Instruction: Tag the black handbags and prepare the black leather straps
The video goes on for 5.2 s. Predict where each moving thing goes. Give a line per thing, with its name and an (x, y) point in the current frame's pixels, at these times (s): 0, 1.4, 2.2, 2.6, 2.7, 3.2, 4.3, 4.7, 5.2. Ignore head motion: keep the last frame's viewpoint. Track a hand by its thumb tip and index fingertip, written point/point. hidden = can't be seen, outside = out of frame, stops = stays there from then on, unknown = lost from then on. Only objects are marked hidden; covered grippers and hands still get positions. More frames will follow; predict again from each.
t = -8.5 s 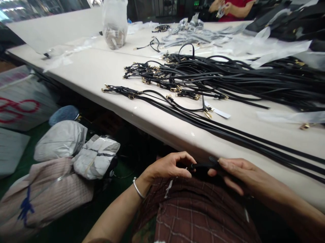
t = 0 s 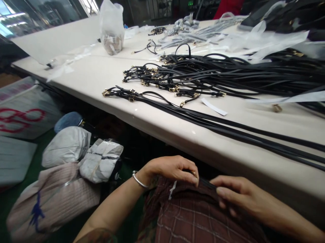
long black leather strap: (209, 185) (214, 168) (221, 159) (214, 165) (213, 167) (211, 167) (248, 166) (244, 167) (245, 167)
short black strap with gold buckle: (193, 175) (198, 157) (195, 158) (195, 157) (196, 158) (200, 160) (226, 172) (226, 173) (224, 171)
left hand: (199, 183)/(195, 188) (199, 156)/(201, 152) (197, 148)/(196, 153) (196, 152)/(195, 153) (195, 154)/(196, 154) (203, 158)/(204, 158) (230, 174)/(225, 180) (230, 175)/(223, 179) (226, 172)/(224, 176)
right hand: (214, 188)/(212, 194) (220, 170)/(219, 175) (224, 162)/(224, 168) (219, 166)/(221, 175) (218, 168)/(220, 176) (212, 164)/(213, 171) (256, 165)/(239, 157) (240, 170)/(235, 173) (242, 167)/(239, 169)

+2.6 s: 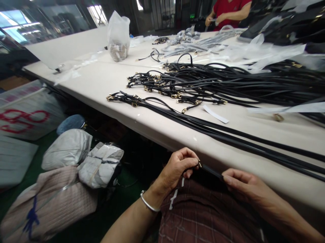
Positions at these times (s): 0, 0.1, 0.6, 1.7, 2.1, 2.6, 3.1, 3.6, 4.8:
long black leather strap: (216, 174) (215, 176) (213, 175) (252, 176) (248, 177) (248, 177) (251, 178) (216, 187) (188, 168)
short black strap with gold buckle: (197, 165) (198, 166) (202, 168) (229, 181) (229, 183) (227, 180) (225, 180) (226, 180) hidden
left hand: (198, 160)/(197, 161) (198, 162)/(198, 162) (206, 166)/(206, 166) (233, 184)/(228, 190) (233, 186)/(226, 189) (229, 182)/(227, 186) (231, 185)/(230, 184) (237, 187)/(231, 170) (218, 174)/(214, 160)
right hand: (222, 176)/(224, 185) (221, 177)/(223, 186) (215, 173)/(216, 181) (260, 176)/(242, 167) (243, 181)/(238, 183) (246, 178)/(242, 179) (241, 180)/(237, 182) (243, 178)/(234, 178) (187, 163)/(180, 161)

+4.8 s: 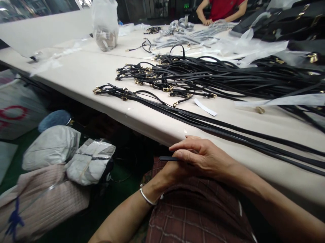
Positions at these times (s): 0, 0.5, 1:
long black leather strap: (178, 159) (202, 164) (202, 168)
left hand: (205, 163)/(202, 151) (206, 171)/(201, 162) (200, 175)/(196, 159)
right hand: (176, 154)/(169, 153) (205, 161)/(221, 172) (195, 156)/(207, 169)

